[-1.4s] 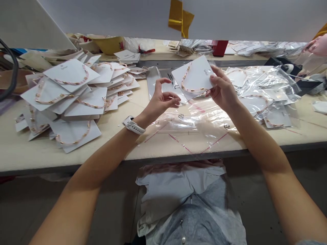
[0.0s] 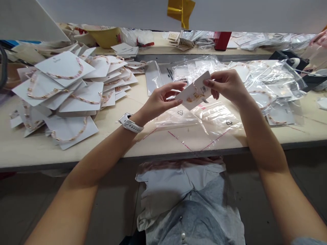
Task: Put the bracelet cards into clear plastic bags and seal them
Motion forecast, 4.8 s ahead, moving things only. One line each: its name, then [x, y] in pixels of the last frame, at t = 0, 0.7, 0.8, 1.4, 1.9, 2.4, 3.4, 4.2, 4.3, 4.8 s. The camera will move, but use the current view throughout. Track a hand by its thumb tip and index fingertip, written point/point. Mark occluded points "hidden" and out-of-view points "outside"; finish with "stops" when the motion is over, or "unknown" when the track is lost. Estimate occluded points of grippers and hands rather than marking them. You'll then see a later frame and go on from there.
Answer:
white card with pink beaded bracelet: [195, 91] [178, 79] [174, 78] [181, 83] [183, 74] [193, 86] [200, 140] stops
clear plastic bag: [179, 113] [178, 109] [178, 109] [181, 107] [184, 85] [196, 31] [196, 131] stops
left hand: [183, 104]/[188, 87] [169, 81]/[170, 82] [169, 80]/[168, 81] [169, 83]/[170, 81] [163, 36]/[178, 38] unknown
right hand: [201, 82]/[202, 87] [188, 96]/[185, 92] [183, 102]/[181, 98] [189, 90]/[186, 94] [188, 51]/[188, 64] outside [174, 94]/[173, 89] [179, 91]/[181, 95] [180, 90]/[182, 94] [176, 97]/[176, 97]

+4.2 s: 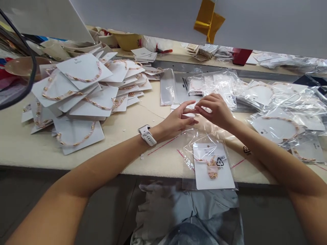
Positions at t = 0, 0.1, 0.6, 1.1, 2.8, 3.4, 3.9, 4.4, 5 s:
white card with pink beaded bracelet: [213, 165] [212, 165] [213, 165] [212, 166] [195, 145] [196, 145] [197, 146] [196, 143] [195, 136]
clear plastic bag: [208, 155] [208, 155] [209, 155] [209, 157] [192, 134] [194, 134] [195, 135] [195, 133] [194, 127]
left hand: [195, 119]/[196, 102] [196, 119]/[196, 102] [198, 119]/[199, 118] [199, 124]/[200, 123] [176, 103]/[177, 100] [179, 98]/[176, 98] [182, 98]/[179, 98] [183, 96]/[180, 97] [181, 88]/[176, 91]
right hand: [195, 106]/[196, 110] [197, 105]/[197, 109] [191, 113]/[191, 112] [192, 116]/[195, 118] [261, 82]/[253, 86] [255, 79]/[250, 93] [223, 94]/[225, 72] [209, 110]/[225, 73] [209, 107]/[224, 74]

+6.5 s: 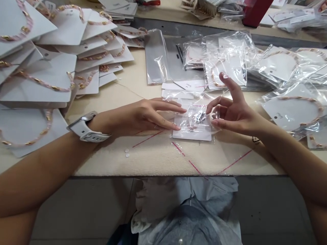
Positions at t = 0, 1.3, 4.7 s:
white card with pink beaded bracelet: [193, 123] [195, 121] outside
clear plastic bag: [193, 121] [196, 119] outside
left hand: [168, 125]/[180, 135] [181, 127]/[199, 106] [181, 178]/[205, 179]
right hand: [214, 124]/[217, 75] [214, 118]/[249, 61] [281, 62]/[278, 48]

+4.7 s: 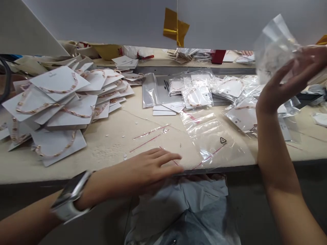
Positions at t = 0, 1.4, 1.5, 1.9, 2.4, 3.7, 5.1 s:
white card with pink beaded bracelet: [276, 60] [240, 105] [240, 105] [240, 105] [240, 105] hidden hidden
clear plastic bag: [276, 51] [239, 103] [239, 103] [239, 103] [239, 103] hidden hidden
white card with pink beaded bracelet: [59, 82] [59, 82] [59, 82] [59, 82] [59, 82] [59, 82] [185, 102]
clear plastic bag: [211, 137] [187, 142] [187, 142] [181, 141] [176, 149] [187, 151] [187, 146]
left hand: [163, 170]/[183, 172] [169, 120]/[167, 123] [168, 120]/[167, 123] [168, 109]/[166, 110] [173, 116]/[172, 117] [176, 132]/[178, 137] [173, 122]/[179, 127]
right hand: [222, 88]/[220, 80] [192, 119]/[188, 111] [192, 117]/[188, 109] [190, 116]/[187, 116] [184, 127]/[181, 123] [91, 99]/[93, 101] [170, 87]/[172, 90]

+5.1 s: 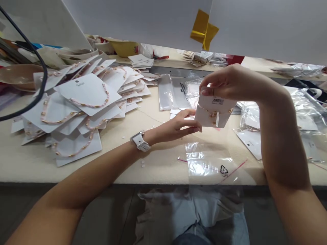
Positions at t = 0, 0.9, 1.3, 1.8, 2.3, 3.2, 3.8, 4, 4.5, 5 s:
white card with pink beaded bracelet: [215, 110] [211, 114] [208, 116] [202, 114] [201, 118] [169, 88] [186, 110] [203, 128] [198, 125] hidden
clear plastic bag: [209, 157] [204, 157] [201, 153] [187, 142] [186, 150] [168, 122] [189, 117] [193, 113] [199, 89] hidden
left hand: [198, 129]/[201, 135] [197, 132]/[203, 135] [199, 125]/[205, 128] [194, 110]/[199, 115] [191, 110]/[196, 114] [154, 67]/[161, 74] [167, 77]/[169, 84] [163, 72]/[168, 77] [177, 52]/[166, 23] [196, 112]/[201, 81]
right hand: [203, 93]/[201, 96] [198, 95]/[200, 99] [193, 102]/[196, 106] [190, 91]/[187, 84] [188, 99]/[185, 94] [189, 98]/[187, 97] [212, 78]/[208, 85] [216, 70]/[211, 79] [237, 51]/[233, 47] unknown

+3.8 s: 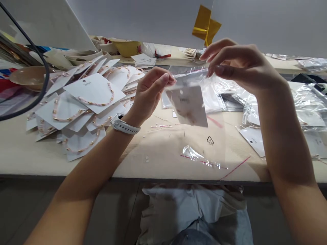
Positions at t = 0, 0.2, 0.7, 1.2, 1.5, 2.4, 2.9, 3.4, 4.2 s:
white card with pink beaded bracelet: [188, 105] [205, 122] [197, 116] [282, 183] hidden [227, 120] [240, 156] [226, 149] [227, 152]
clear plastic bag: [192, 112] [195, 108] [200, 83] hidden hidden [266, 73] [242, 123] [220, 144] [220, 148]
left hand: [169, 74]/[171, 80] [165, 68]/[170, 74] [179, 46]/[168, 18] [198, 106]/[203, 77] [231, 131]/[230, 107] [216, 100]/[220, 101] [217, 119]/[220, 121] [206, 117]/[208, 108] [211, 138]/[215, 119]
right hand: [214, 72]/[209, 80] [218, 65]/[212, 74] [238, 44]/[234, 40] unknown

